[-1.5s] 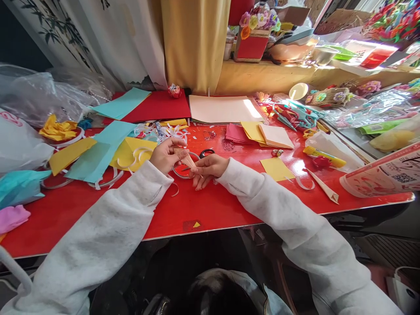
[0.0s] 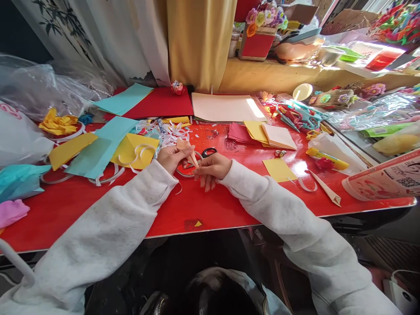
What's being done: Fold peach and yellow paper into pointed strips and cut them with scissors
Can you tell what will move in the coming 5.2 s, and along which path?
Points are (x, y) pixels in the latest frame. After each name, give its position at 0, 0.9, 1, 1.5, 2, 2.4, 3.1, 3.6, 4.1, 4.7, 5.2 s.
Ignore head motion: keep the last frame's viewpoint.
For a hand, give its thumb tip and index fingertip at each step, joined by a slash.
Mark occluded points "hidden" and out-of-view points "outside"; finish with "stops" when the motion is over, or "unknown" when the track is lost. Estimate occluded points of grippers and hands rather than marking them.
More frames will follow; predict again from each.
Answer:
folded peach paper cone: (188, 152) (202, 152) (202, 151) (199, 153) (198, 156) (198, 154) (201, 150) (198, 157) (198, 158) (196, 161) (197, 155)
left hand: (195, 147)/(193, 155) (200, 150)/(195, 146) (201, 153)/(197, 147) (201, 154)/(194, 148) (198, 151)/(196, 149) (198, 151)/(194, 151) (202, 156)/(195, 154) (203, 164)/(193, 162) (200, 155)/(193, 156) (201, 157)/(191, 159) (201, 162)/(192, 161)
right hand: (191, 173)/(196, 178) (200, 144)/(204, 148) (200, 143)/(205, 148) (194, 158)/(206, 157) (193, 163)/(201, 157) (195, 159)/(196, 157) (199, 154)/(201, 155) (196, 158)/(199, 159) (193, 157)/(196, 160) (193, 164)/(192, 168) (192, 157)/(200, 153)

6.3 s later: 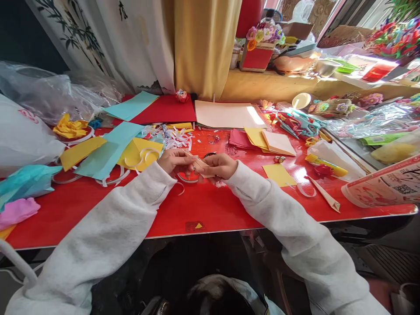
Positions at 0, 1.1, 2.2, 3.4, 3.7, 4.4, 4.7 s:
folded peach paper cone: (199, 165) (199, 162) (219, 133) (203, 148) (200, 151) (213, 138) (205, 144)
thin white tape roll: (188, 171) (188, 171) (192, 169) (208, 166) (208, 162) (201, 165) (205, 180)
left hand: (199, 158)/(193, 162) (203, 155)/(198, 158) (203, 184)/(203, 169) (197, 155)/(197, 146) (198, 156)/(194, 151) (195, 153)/(192, 135) (201, 158)/(192, 131)
right hand: (196, 170)/(196, 173) (196, 164)/(198, 169) (215, 139)/(210, 149) (203, 161)/(199, 166) (201, 161)/(199, 166) (208, 147)/(204, 148) (200, 154)/(202, 156)

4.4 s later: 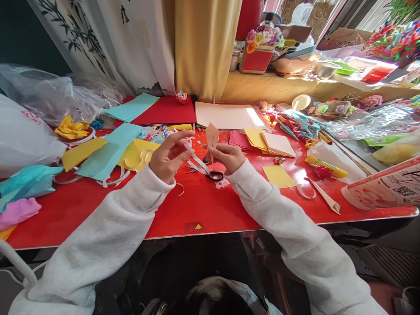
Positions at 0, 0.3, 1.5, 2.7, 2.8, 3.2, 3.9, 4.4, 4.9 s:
folded peach paper cone: (212, 139) (204, 145) (195, 151) (196, 155) (196, 154) (196, 158) (202, 151) (197, 153) (198, 153)
thin white tape roll: (200, 166) (204, 181) (198, 175) (201, 184) (200, 184) (201, 187) (205, 177) (199, 180) (199, 182)
left hand: (194, 154)/(191, 137) (200, 159)/(192, 133) (199, 157)/(190, 131) (201, 158)/(198, 159) (200, 158)/(197, 159) (201, 156)/(198, 159) (196, 154)/(193, 146) (198, 157)/(187, 127) (199, 159)/(186, 126)
right hand: (207, 148)/(204, 149) (199, 156)/(201, 157) (201, 154)/(198, 163) (199, 161)/(199, 167) (199, 162)/(198, 167) (195, 168)/(198, 171) (199, 156)/(203, 163) (196, 160)/(198, 166) (197, 160)/(198, 166)

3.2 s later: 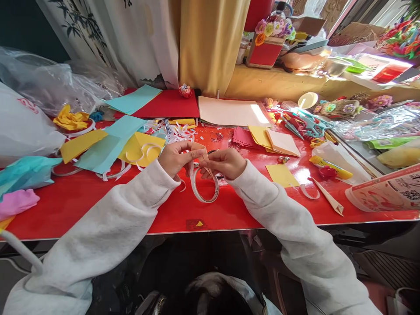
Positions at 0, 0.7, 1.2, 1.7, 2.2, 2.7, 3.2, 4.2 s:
folded peach paper cone: (200, 153) (206, 146) (201, 148) stops
thin white tape roll: (205, 184) (210, 174) (204, 176) (204, 178) (200, 182) (199, 182) (199, 182) (205, 188)
left hand: (206, 152)/(202, 155) (201, 150)/(198, 141) (202, 153)/(192, 121) (203, 155)/(191, 120) (204, 155)/(191, 122) (202, 156)/(192, 128) (201, 154)/(196, 134) (204, 152)/(199, 150)
right hand: (199, 164)/(201, 168) (204, 152)/(207, 159) (200, 155)/(202, 163) (201, 156)/(202, 162) (204, 158)/(200, 162) (204, 158)/(199, 162) (204, 158)/(200, 161) (205, 157)/(203, 162)

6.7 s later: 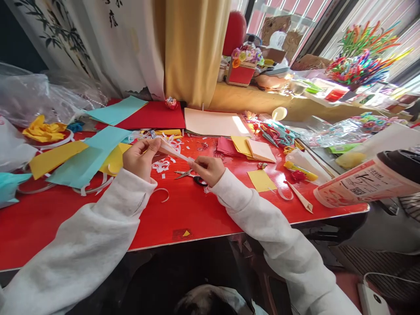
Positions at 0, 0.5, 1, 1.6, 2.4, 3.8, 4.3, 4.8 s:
folded peach paper cone: (171, 151) (175, 156) (175, 153) (186, 139) (179, 139) (194, 130) (192, 123) (184, 134)
thin white tape roll: (200, 175) hidden hidden hidden hidden (220, 166) (212, 160) (206, 172)
left hand: (161, 139)/(160, 143) (172, 144)/(170, 148) (172, 142)/(169, 147) (181, 126)/(178, 128) (171, 123)/(169, 128) (205, 139)/(198, 143) (195, 132)/(196, 133) (194, 133)/(189, 136)
right hand: (188, 162)/(196, 173) (182, 169)/(180, 162) (185, 164)/(184, 169) (203, 148)/(206, 150) (199, 150)/(202, 159) (206, 152)/(202, 157) (200, 144)/(198, 148) (194, 155)/(195, 157)

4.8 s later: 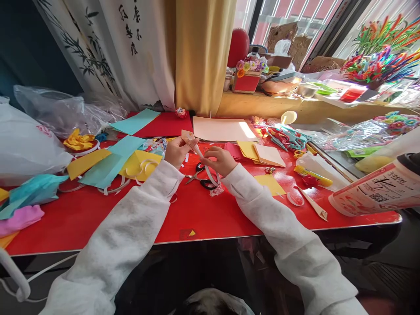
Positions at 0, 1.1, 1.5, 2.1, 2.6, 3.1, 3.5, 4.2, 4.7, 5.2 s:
folded peach paper cone: (190, 140) (196, 158) (198, 165) (195, 173) (201, 171) (204, 179) (203, 179) (200, 176) (196, 164) (196, 161)
thin white tape roll: (211, 175) (207, 174) (206, 174) (217, 146) (219, 142) (218, 142) (217, 140) (210, 157) (200, 146) (197, 142)
small black-handled scissors: (201, 178) (201, 178) (201, 178) (201, 178) (201, 178) (201, 178) (201, 178) (201, 178) (201, 178) (210, 176)
left hand: (199, 139)/(195, 142) (201, 158)/(199, 160) (207, 164)/(202, 165) (208, 166)/(207, 166) (210, 165)/(204, 168) (219, 171)/(208, 168) (217, 168)/(212, 166) (206, 159)/(206, 147) (198, 152)/(200, 135) (197, 151)/(196, 127)
right hand: (200, 159)/(201, 162) (208, 160)/(209, 158) (204, 161)/(206, 159) (213, 154)/(209, 149) (215, 152)/(209, 150) (216, 152)/(209, 152) (215, 152)/(210, 152) (214, 152)/(214, 145) (205, 182)/(198, 168) (214, 181)/(214, 175)

